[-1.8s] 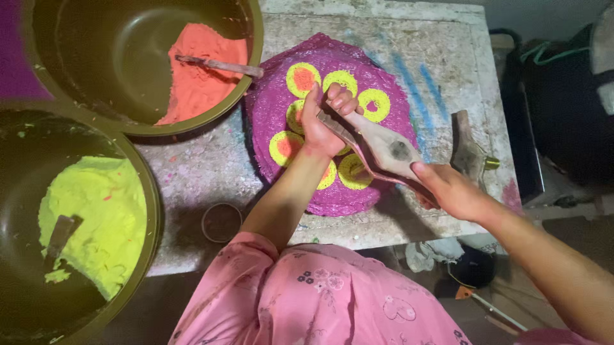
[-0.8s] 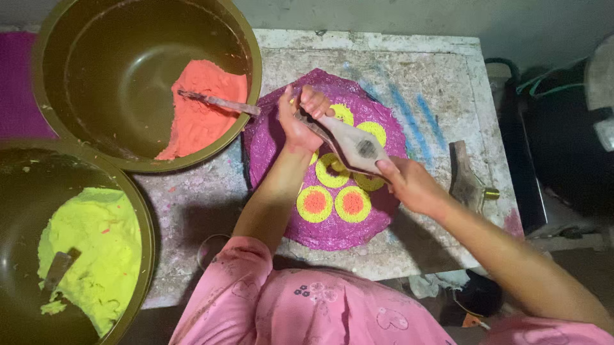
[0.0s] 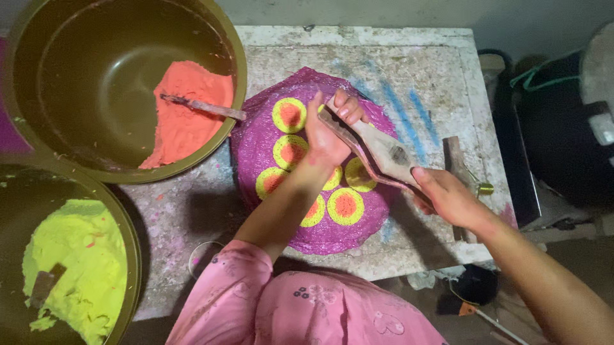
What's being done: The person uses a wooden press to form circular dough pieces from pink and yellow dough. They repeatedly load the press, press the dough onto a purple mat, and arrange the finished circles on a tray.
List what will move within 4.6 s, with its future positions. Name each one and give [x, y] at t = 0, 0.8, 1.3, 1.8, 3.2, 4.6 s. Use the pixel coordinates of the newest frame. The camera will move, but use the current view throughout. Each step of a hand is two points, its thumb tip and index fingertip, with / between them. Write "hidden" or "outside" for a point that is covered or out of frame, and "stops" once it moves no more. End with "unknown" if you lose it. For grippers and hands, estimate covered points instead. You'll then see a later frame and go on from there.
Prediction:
wooden dough press with brass nozzle: [388, 158] [396, 132] [390, 123] [354, 94] [348, 69] [359, 78]
purple mat with yellow and pink dough circles: [319, 171] [319, 171] [319, 171] [319, 171] [321, 148] [324, 154]
left hand: [319, 91]/[336, 108] [339, 55]/[356, 74] [335, 53]/[349, 72] [294, 24]/[310, 42] [249, 175]/[242, 162] [272, 150]/[277, 128]
right hand: [416, 170]/[414, 198] [418, 145]/[412, 170] [410, 134]/[408, 146] [376, 107]/[375, 113] [352, 78]/[360, 68] [390, 127]/[388, 116]

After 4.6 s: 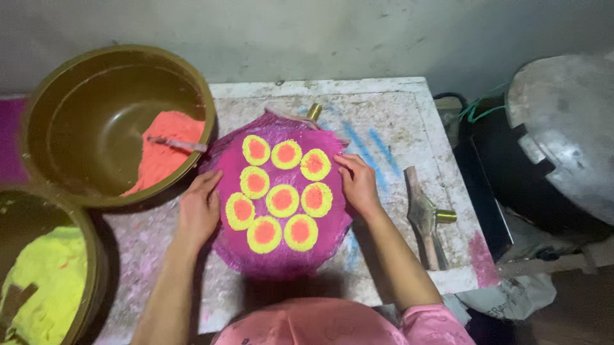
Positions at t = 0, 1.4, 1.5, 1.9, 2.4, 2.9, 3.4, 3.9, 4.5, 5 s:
wooden dough press with brass nozzle: [309, 121] [309, 121] [309, 121] [309, 121] [305, 120] [309, 102] [266, 220] [103, 317] [23, 238] outside
purple mat with yellow and pink dough circles: [280, 196] [342, 118] stops
white plastic ring: [155, 292] [155, 292] [155, 292] [155, 292] [171, 280] [206, 227] [206, 214] stops
pink-stained dough spatula: [177, 144] [177, 144] [177, 144] [177, 144] [177, 144] [177, 144] [177, 144] [177, 144] [177, 144] [149, 130]
left hand: [216, 192]/[220, 171] [225, 212]/[216, 194] [215, 232]/[194, 213] [241, 239]/[238, 225] [201, 267]/[189, 250] [206, 253]/[205, 249] [245, 233]/[248, 204] outside/[68, 321] outside [8, 145]/[17, 141]
right hand: [340, 167]/[336, 157] [432, 221]/[441, 208] [429, 224]/[440, 211] [393, 213]/[402, 196] [331, 136]/[330, 116] [320, 122]/[328, 112] [306, 209]/[294, 197] [211, 211]/[201, 208] [131, 163]/[104, 165] [138, 124]/[145, 112]

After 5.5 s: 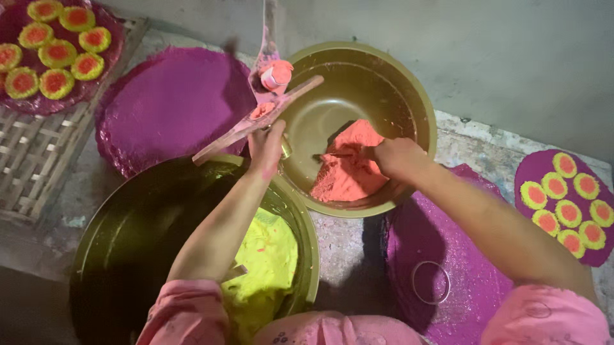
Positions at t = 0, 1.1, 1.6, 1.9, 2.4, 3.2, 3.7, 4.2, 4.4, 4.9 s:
wooden dough press with brass nozzle: [266, 101] [317, 170] [265, 151] [274, 147] [289, 150] [318, 190] [297, 186] [296, 191] [281, 159] [294, 135]
pink-stained dough spatula: [350, 155] [396, 175] [343, 169] [316, 195] [338, 201] [353, 211] [367, 221] [364, 224] [311, 178] [338, 183]
left hand: [284, 119]/[283, 113] [324, 184]/[324, 141] [287, 179]/[283, 165] [287, 169]/[259, 124] [301, 167]/[264, 118] [320, 214]/[313, 170] [290, 200]/[297, 182] [302, 221]/[310, 203] [298, 181]/[282, 154] [304, 164]/[297, 134]
right hand: [383, 163]/[367, 160] [417, 189]/[402, 178] [393, 212]/[377, 186] [332, 226]/[323, 198] [351, 225]/[345, 204] [357, 223]/[356, 221] [404, 242]/[383, 229] [373, 251]/[361, 229] [359, 218]/[345, 187] [345, 196]/[340, 175]

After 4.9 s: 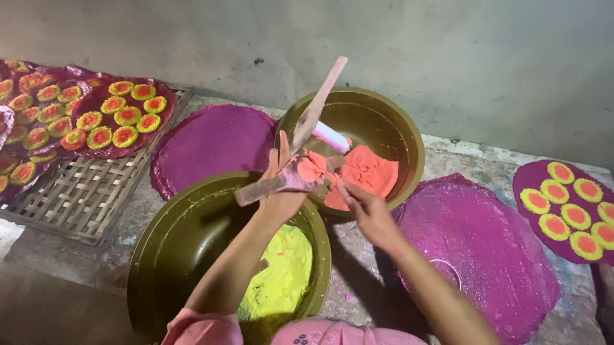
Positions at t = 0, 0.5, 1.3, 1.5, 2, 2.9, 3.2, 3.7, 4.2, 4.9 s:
wooden dough press with brass nozzle: [303, 155] [273, 131] [443, 332] [486, 327] [523, 317] [468, 277] [483, 271] [463, 277] [578, 258] outside
white plastic ring: [442, 278] [442, 278] [442, 278] [442, 278] [442, 278] [442, 278] [442, 278] [442, 278] [457, 284] [474, 288]
pink-stained dough spatula: [341, 188] [366, 178] [378, 180] stops
left hand: [312, 176]/[304, 151] [284, 155]/[285, 145] [436, 335]/[432, 311] outside/[477, 329] [443, 279]/[481, 231] [387, 225]/[396, 228] [402, 214]/[411, 220] [388, 222]/[398, 226] [454, 274]/[446, 256] [445, 274]/[443, 273]
right hand: [346, 196]/[341, 180] [363, 180]/[357, 177] outside outside/[545, 321] [567, 330]/[524, 342] [506, 289]/[508, 329] [516, 284]/[521, 311] [498, 291]/[506, 327] outside/[577, 296] outside

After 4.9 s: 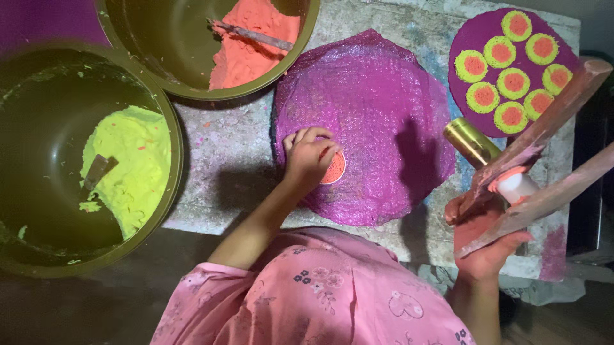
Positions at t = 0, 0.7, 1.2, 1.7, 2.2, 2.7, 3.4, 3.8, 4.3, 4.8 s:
wooden dough press with brass nozzle: [513, 184] [496, 177] [497, 180] [483, 178] [448, 172] [367, 165] [349, 141] [341, 126] [373, 128] [461, 147]
white plastic ring: [326, 164] [326, 166] [326, 137] [326, 137] [321, 153] [324, 154] [326, 154] stops
left hand: [338, 151]/[336, 150] [331, 189]/[322, 132] [296, 120]/[282, 77] [311, 168]/[325, 155] [324, 176]/[325, 169] [260, 94]/[325, 69] [272, 91]/[286, 100] [261, 67]/[277, 82] [294, 85]/[318, 87] [330, 179]/[330, 122]
right hand: [533, 242]/[494, 186] [519, 233]/[465, 187] [517, 239]/[465, 190] [495, 236]/[446, 197] [461, 226]/[422, 191] [405, 184]/[386, 208] [378, 150]/[390, 181] [363, 139]/[372, 150] [412, 138]/[416, 153] [493, 189]/[445, 169]

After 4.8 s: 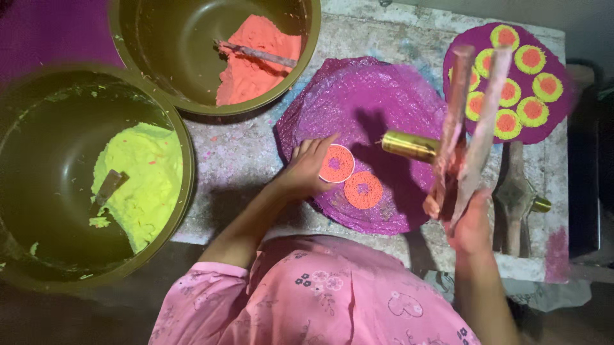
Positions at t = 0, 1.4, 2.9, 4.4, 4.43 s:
wooden dough press with brass nozzle: [460, 153] [180, 187] [161, 53] outside outside
white plastic ring: [335, 163] [333, 101] stops
pink-stained dough spatula: [257, 55] [257, 55] [257, 55] [243, 24] [244, 25]
left hand: [335, 189]/[334, 134] [144, 196]/[163, 190] [178, 73]/[150, 35] [168, 17]/[149, 6] [168, 17]/[149, 6]
right hand: [494, 192]/[446, 175] [300, 224]/[309, 194] [209, 2]/outside [244, 43]/[251, 42] [243, 45]/[251, 47]

